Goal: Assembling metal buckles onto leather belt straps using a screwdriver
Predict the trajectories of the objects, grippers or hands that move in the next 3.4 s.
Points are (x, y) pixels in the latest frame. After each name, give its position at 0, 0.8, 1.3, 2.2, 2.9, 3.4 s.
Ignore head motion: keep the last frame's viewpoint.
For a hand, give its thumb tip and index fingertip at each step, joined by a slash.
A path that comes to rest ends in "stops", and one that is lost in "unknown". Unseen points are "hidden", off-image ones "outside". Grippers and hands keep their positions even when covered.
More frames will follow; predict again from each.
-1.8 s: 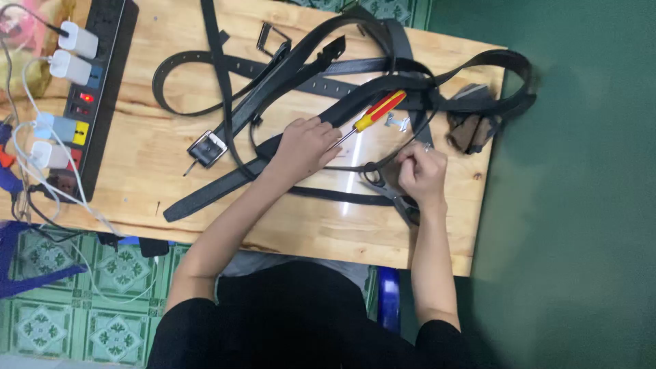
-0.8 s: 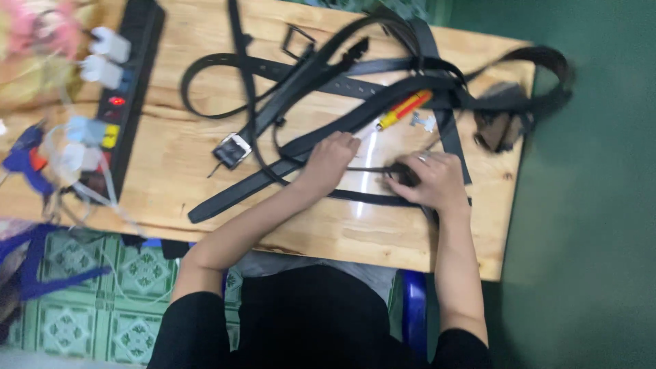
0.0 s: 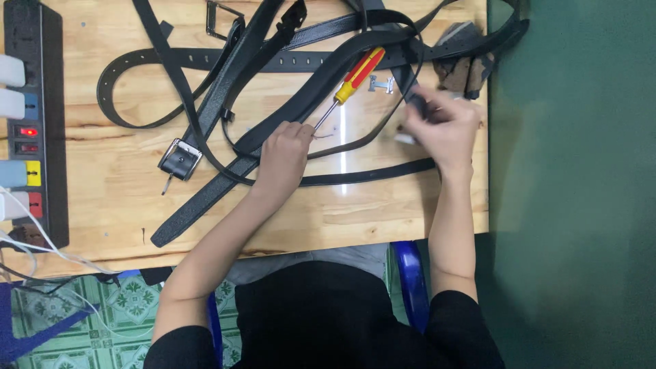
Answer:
black-handled scissors: (420, 115) (433, 102) (436, 104) (439, 134) stops
silver H-shaped buckle: (381, 84) (381, 84) (381, 84) (381, 84) (373, 98) (366, 111)
narrow black leather strap: (226, 172) (226, 172) (226, 172) (226, 172) (226, 172) (245, 183)
left hand: (310, 136)/(311, 134) (302, 135)/(309, 138) (307, 132)/(308, 132) (316, 128)/(315, 122) (319, 134)/(326, 127) (169, 69)/(145, 52)
right hand: (403, 108)/(411, 90) (422, 90)/(433, 75) (426, 86)/(436, 78) (391, 98)/(386, 103) (361, 89)/(373, 91) (365, 112)/(367, 119)

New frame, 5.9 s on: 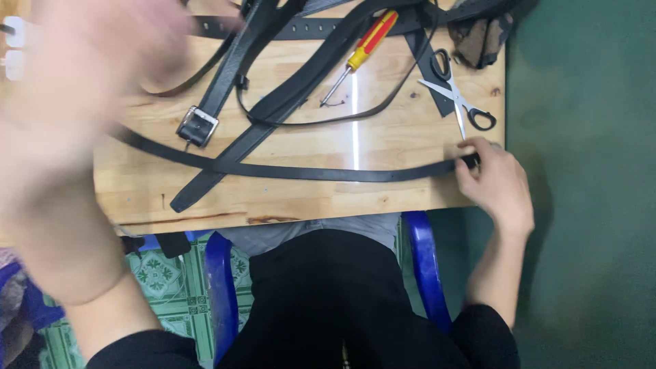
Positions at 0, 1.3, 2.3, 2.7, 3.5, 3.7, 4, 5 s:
silver H-shaped buckle: hidden (349, 95) (340, 104) (338, 109) (342, 101) (338, 98) (336, 99) (316, 122)
narrow black leather strap: (277, 172) (215, 188) (207, 188) (189, 190) (190, 187) (189, 187) (193, 185) (191, 199)
left hand: (154, 22)/(174, 29) (320, 94)/(329, 83) (323, 104)/(331, 95) (328, 111)/(332, 103) (335, 111)/(335, 89) (329, 109)/(331, 88) (328, 105)/(330, 92) (301, 144)/(297, 110)
right hand: (463, 165)/(462, 148) (348, 99)/(356, 85) (342, 110)/(345, 95) (341, 116)/(345, 100) (348, 118)/(351, 84) (349, 116)/(352, 81) (348, 110)/(349, 87) (404, 136)/(411, 159)

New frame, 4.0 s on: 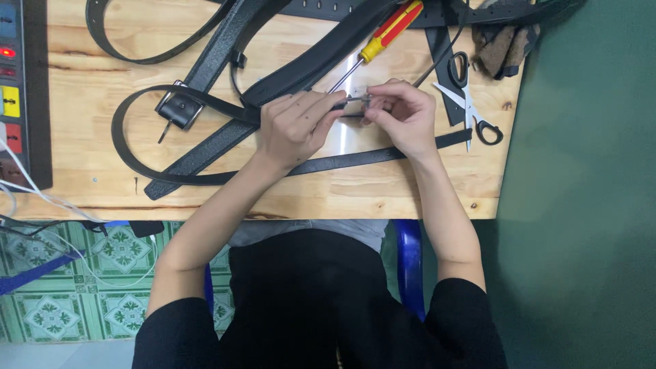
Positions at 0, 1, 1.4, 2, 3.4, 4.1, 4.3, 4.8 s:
silver H-shaped buckle: (356, 101) (350, 142) hidden hidden (301, 148) (315, 161) (320, 161) (325, 170)
narrow black leather strap: (179, 178) (173, 204) (305, 201) (312, 244) (328, 204) (329, 200) (333, 199) (333, 197)
left hand: (347, 109)/(351, 94) (326, 168)/(324, 126) unknown
right hand: (363, 111)/(368, 87) (416, 145)/(420, 169) (578, 174)/(552, 176) (470, 148)/(466, 125) (396, 175)/(393, 161) (379, 176)/(375, 162) (379, 172)/(373, 162) (367, 182)/(362, 154)

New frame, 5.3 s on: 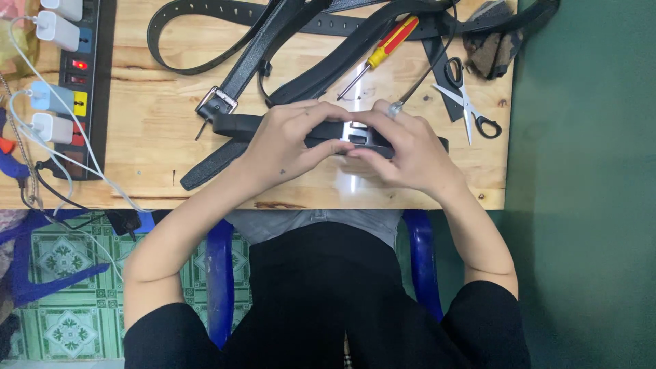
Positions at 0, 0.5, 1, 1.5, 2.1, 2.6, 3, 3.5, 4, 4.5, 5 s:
silver H-shaped buckle: (356, 133) (362, 129) (413, 104) (383, 112) (381, 111) (382, 136) (393, 138) (366, 134) (360, 124) (355, 94) (360, 95)
narrow black leather strap: (323, 133) (342, 151) (339, 170) (344, 189) (341, 179) (342, 177) (345, 191) (347, 218) (349, 268) (323, 228) (299, 213)
left hand: (353, 144)/(354, 119) (327, 142)/(333, 107) (256, 120)/(261, 89) (333, 142)/(346, 113) (317, 127)/(336, 98) (299, 162)/(303, 143) (260, 166)/(267, 147) (308, 171)/(321, 147) (336, 145)/(342, 148) (330, 108)/(338, 114) (335, 98)/(339, 107)
right hand: (349, 150)/(349, 119) (364, 140)/(366, 125) (418, 112)/(421, 108) (394, 121)/(387, 117) (387, 124)/(384, 119) (383, 151)/(387, 129) (395, 152)/(411, 143) (375, 137)/(384, 133) (363, 112)/(374, 118) (354, 83)/(364, 93) (360, 87)/(367, 96)

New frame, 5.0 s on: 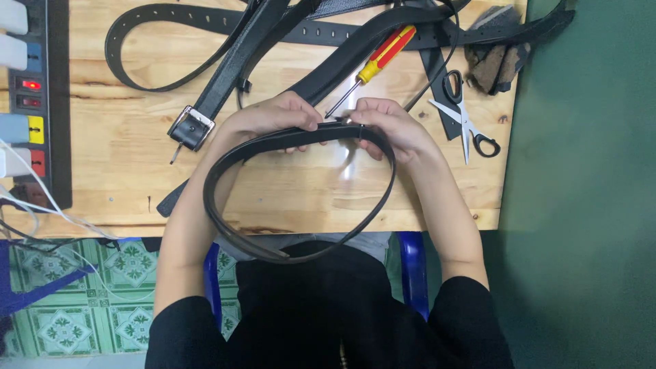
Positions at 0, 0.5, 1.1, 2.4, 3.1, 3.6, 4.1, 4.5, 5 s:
silver H-shaped buckle: (348, 122) (346, 127) (347, 121) (331, 120) (297, 82) (328, 121) (318, 127) (325, 128) (330, 127)
narrow black leather strap: (282, 255) (294, 260) (298, 251) (307, 228) (291, 215) (314, 236) (312, 245) stops
left hand: (320, 128)/(326, 137) (309, 134)/(323, 133) (312, 124)/(317, 127) (322, 121)/(332, 112) (292, 86)/(303, 74) (318, 123)/(333, 117) (307, 147)/(328, 123) (308, 140)/(326, 122) (315, 140)/(328, 120)
right hand: (348, 114)/(357, 123) (349, 126)/(354, 128) (352, 112)/(356, 121) (344, 131)/(343, 116) (424, 75)/(412, 68) (338, 123)/(340, 122) (336, 130)/(345, 134) (343, 126)/(357, 128) (349, 119)/(354, 123)

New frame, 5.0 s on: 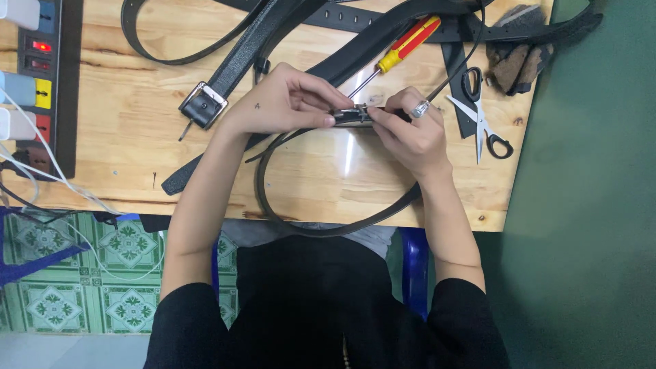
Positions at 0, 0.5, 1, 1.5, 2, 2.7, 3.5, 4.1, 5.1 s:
silver H-shaped buckle: (351, 114) (355, 126) (365, 110) (362, 105) (371, 98) (367, 102) (361, 117) (358, 129) (371, 114)
narrow black leather strap: (323, 230) (321, 227) (321, 207) (324, 202) (339, 221) (342, 226) (356, 226) (362, 226) (342, 225)
left hand: (335, 125)/(349, 106) (321, 157)/(345, 123) (307, 149)/(319, 120) (294, 123)/(317, 109) (333, 109)/(354, 100) (354, 113)/(354, 95) (359, 128)/(356, 116) (354, 132)/(348, 124) (352, 120)/(364, 105)
right hand: (371, 107)/(376, 111) (378, 103)/(378, 120) (393, 97)/(390, 111) (401, 96)/(396, 100) (391, 101)/(387, 98) (384, 107)/(385, 111) (361, 121)/(360, 115) (366, 125)/(363, 127) (380, 118)/(378, 105)

